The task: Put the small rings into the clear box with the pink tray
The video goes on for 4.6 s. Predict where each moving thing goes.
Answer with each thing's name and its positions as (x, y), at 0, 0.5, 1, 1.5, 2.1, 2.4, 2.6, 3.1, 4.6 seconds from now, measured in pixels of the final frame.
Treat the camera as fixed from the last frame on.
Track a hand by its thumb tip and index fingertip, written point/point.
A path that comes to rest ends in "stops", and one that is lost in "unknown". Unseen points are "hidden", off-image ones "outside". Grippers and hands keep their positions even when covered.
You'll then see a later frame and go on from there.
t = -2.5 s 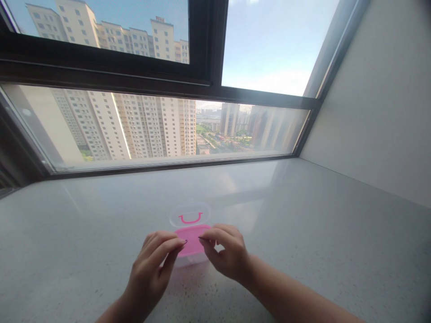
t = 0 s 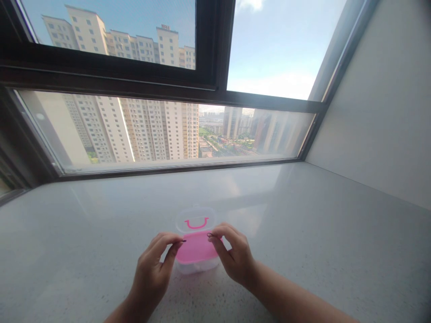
left hand: (178, 244)/(182, 243) (178, 243)/(182, 240) (179, 244)/(183, 241) (178, 242)/(179, 241) (177, 241)/(177, 243) (176, 242)/(176, 244) (176, 241)/(175, 245) (175, 242)/(175, 250) (176, 243)/(177, 256)

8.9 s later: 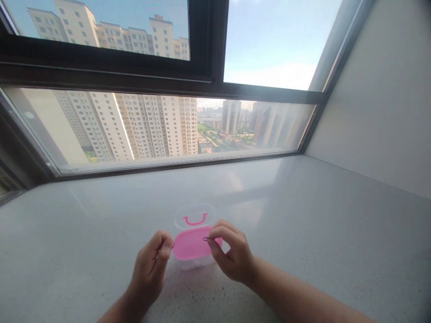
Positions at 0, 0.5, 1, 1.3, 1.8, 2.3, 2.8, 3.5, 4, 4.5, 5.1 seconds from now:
left hand: (170, 241)/(169, 256) (171, 241)/(168, 258) (170, 239)/(172, 255) (169, 239)/(172, 252) (170, 238)/(173, 251) (170, 239)/(173, 254) (171, 240)/(171, 257) (172, 240)/(174, 255) (175, 242)/(178, 252) stops

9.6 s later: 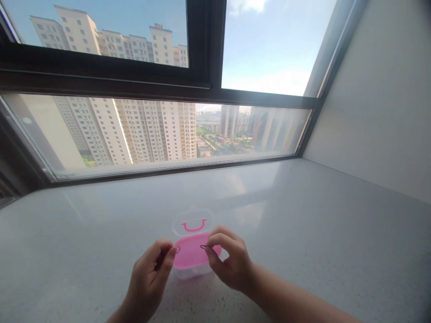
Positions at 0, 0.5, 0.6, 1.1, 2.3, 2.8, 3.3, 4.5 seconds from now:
left hand: (175, 250)/(175, 259) (176, 251)/(176, 258) (176, 251)/(177, 258) (177, 250)/(178, 257) (177, 249)/(180, 249) (177, 248)/(180, 249) (176, 248)/(179, 250) (177, 249)/(179, 253)

